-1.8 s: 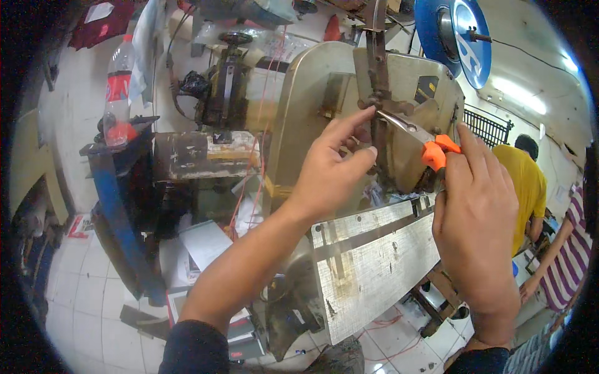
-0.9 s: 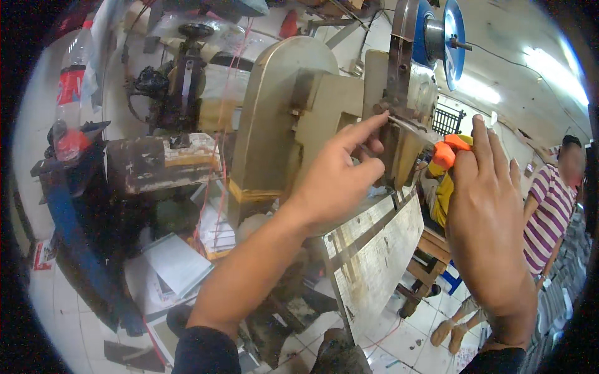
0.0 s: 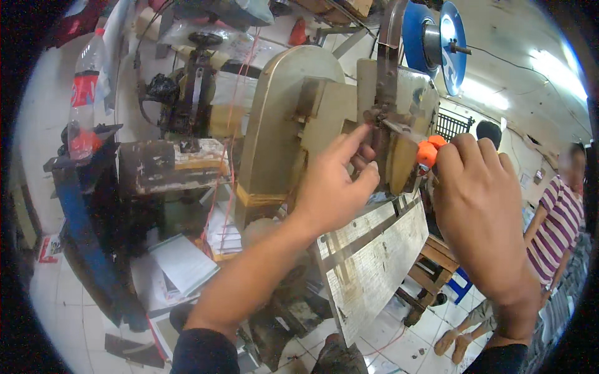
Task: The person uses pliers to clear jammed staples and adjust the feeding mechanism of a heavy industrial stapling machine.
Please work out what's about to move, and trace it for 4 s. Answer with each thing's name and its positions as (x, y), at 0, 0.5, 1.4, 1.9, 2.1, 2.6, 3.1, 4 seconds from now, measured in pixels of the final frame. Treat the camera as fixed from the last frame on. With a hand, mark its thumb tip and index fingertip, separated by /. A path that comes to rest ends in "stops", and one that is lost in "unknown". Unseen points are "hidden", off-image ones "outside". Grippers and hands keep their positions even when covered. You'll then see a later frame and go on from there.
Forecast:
orange-handled long-nose pliers: (428, 148) (438, 141) (422, 165) (421, 163) (416, 197) (412, 202) (396, 212) (449, 213)
thin metal stapling wire: hidden hidden hidden hidden hidden hidden (368, 141) (378, 151)
left hand: (371, 166)/(369, 130) (373, 173)/(365, 141) (374, 171)/(361, 143) (377, 167)/(368, 142) (373, 168)/(365, 141) (341, 146)/(338, 133) (376, 156)/(362, 153) (351, 167)/(353, 161)
right hand: (448, 180)/(452, 167) (467, 170)/(470, 156) (427, 193)/(435, 184) (430, 194)/(445, 184) (421, 222)/(434, 218) (408, 224)/(423, 217) (395, 232)/(405, 215) (450, 236)/(456, 207)

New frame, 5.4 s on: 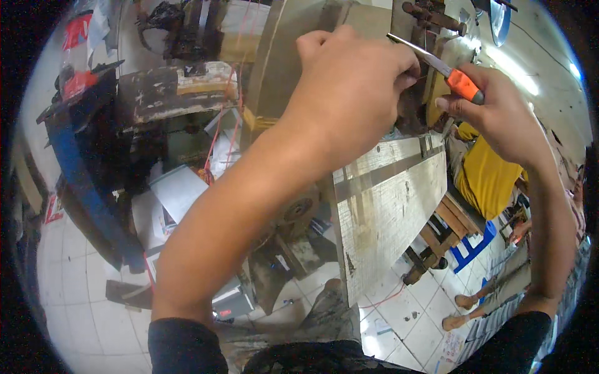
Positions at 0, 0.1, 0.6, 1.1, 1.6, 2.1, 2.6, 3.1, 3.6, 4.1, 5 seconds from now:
orange-handled long-nose pliers: (458, 81) (462, 87) (477, 175) (443, 231) (449, 221) (447, 210) (447, 227) (447, 226) (441, 228) (440, 234) (435, 235)
left hand: (399, 77)/(402, 70) (384, 77)/(382, 75) (299, 333)/(298, 326) (415, 75)/(414, 67) (370, 168)/(372, 154) (348, 156)/(352, 144) (361, 170)/(362, 155) (380, 139)/(379, 122) (389, 114)/(386, 98) (396, 106)/(392, 89) (395, 121)/(381, 108)
right hand: (449, 106)/(460, 92) (447, 109)/(463, 95) (462, 195)/(455, 182) (439, 242)/(415, 229) (454, 232)/(435, 240) (454, 220)/(435, 227) (450, 239)/(431, 249) (451, 237)/(430, 239) (440, 240)/(418, 225) (436, 246)/(413, 231) (430, 245)/(419, 235)

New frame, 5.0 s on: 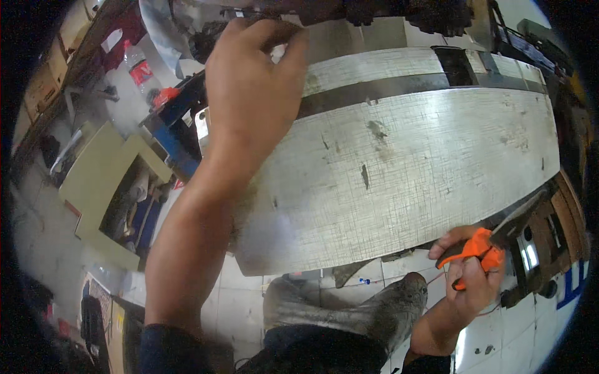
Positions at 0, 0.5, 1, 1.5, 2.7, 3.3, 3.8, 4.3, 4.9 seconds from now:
orange-handled long-nose pliers: (487, 246) (505, 230) (469, 158) (426, 141) (340, 71) (402, 55) (485, 47) (468, 53) (505, 66)
thin metal stapling wire: hidden hidden hidden (298, 14) outside hidden hidden hidden hidden
left hand: (301, 39)/(289, 35) (335, 42)/(321, 43) (317, 28)/(319, 36) (303, 75)/(309, 79) (265, 28)/(281, 27) (280, 33)/(284, 35) (285, 30)/(284, 29) (294, 23)/(292, 16) (303, 35)/(303, 21)
right hand: (465, 264)/(456, 237) (480, 251)/(491, 217) (447, 184)/(450, 159) (411, 168)/(429, 141) (342, 77)/(313, 45) (373, 56)/(379, 30) (441, 38)/(465, 20) (425, 48)/(445, 22) (463, 53)/(484, 35)

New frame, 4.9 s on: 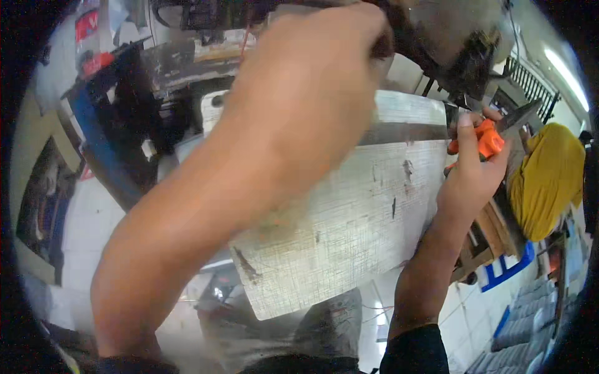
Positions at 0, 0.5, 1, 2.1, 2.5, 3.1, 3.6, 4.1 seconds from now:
orange-handled long-nose pliers: (490, 137) (484, 179) (486, 187) (483, 184) (478, 184) (477, 175) (420, 122) (455, 100)
thin metal stapling wire: hidden (370, 64) (401, 61) hidden hidden (374, 63) (348, 49) hidden
left hand: (386, 55)/(383, 39) (361, 52)/(349, 40) (380, 54)/(355, 35) (379, 49)/(346, 33) (372, 49)/(360, 45) (361, 54)/(342, 60) (361, 71)/(356, 75) (379, 59)/(382, 14)
right hand: (465, 116)/(482, 109) (462, 165)/(479, 150) (461, 171)/(477, 162) (461, 169)/(479, 161) (457, 170)/(474, 160) (457, 168)/(475, 158) (413, 114)/(426, 84) (416, 96)/(436, 78)

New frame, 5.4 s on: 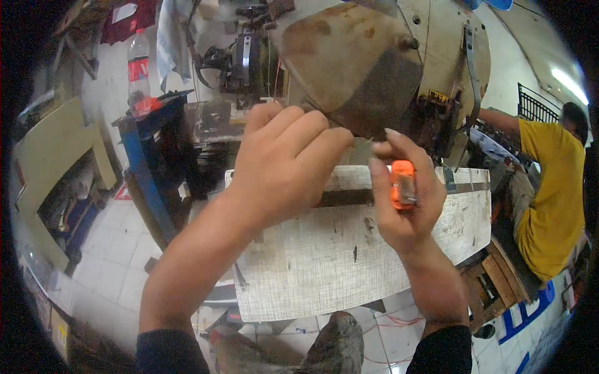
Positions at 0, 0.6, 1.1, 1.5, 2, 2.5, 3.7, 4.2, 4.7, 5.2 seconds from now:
orange-handled long-nose pliers: (403, 184) (380, 182) (394, 163) (382, 171) (373, 170) (381, 163) (451, 162) (453, 158) stops
thin metal stapling wire: (362, 140) (359, 141) (295, 102) (359, 142) (348, 144) (345, 155) hidden hidden hidden (360, 145)
left hand: (331, 152)/(339, 140) (327, 168)/(338, 150) (338, 171)/(347, 153) (334, 163)/(340, 146) (325, 156)/(334, 140) (317, 158)/(331, 153) (332, 166)/(347, 149) (336, 154)/(345, 147) (341, 154)/(352, 153) (333, 165)/(351, 158)
right hand: (373, 179)/(387, 140) (362, 181)/(373, 149) (369, 166)/(380, 152) (358, 177)/(367, 151) (355, 179)/(366, 151) (352, 167)/(355, 150) (417, 146)/(427, 142) (426, 146)/(433, 139) (423, 144)/(429, 138) (430, 145)/(432, 142)

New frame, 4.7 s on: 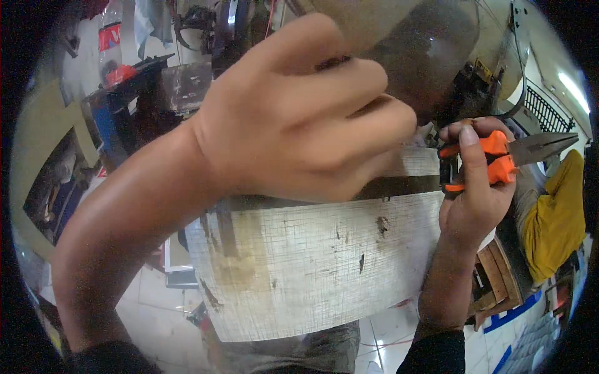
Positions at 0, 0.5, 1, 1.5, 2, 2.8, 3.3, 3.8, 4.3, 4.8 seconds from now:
orange-handled long-nose pliers: (502, 155) (505, 157) (506, 146) (491, 152) (470, 153) (452, 157) (437, 173) (439, 176) (467, 159) (454, 163)
thin metal stapling wire: hidden (387, 119) hidden hidden hidden hidden hidden hidden (291, 52) (401, 140)
left hand: (354, 128)/(374, 129) (342, 145)/(373, 137) (323, 103)/(331, 89) (343, 159)/(350, 149) (361, 155)/(363, 143) (360, 193)/(361, 180) (364, 172)/(376, 155) (366, 175)/(375, 160) (362, 171)/(382, 156) (362, 148)/(375, 132)
right hand: (465, 129)/(472, 122) (476, 133)/(477, 129) (479, 123)/(473, 111) (456, 138)/(463, 125) (441, 143)/(448, 135) (425, 147)/(435, 136) (406, 165)/(413, 155) (414, 172)/(424, 152) (429, 142)/(440, 138) (413, 147)/(425, 142)

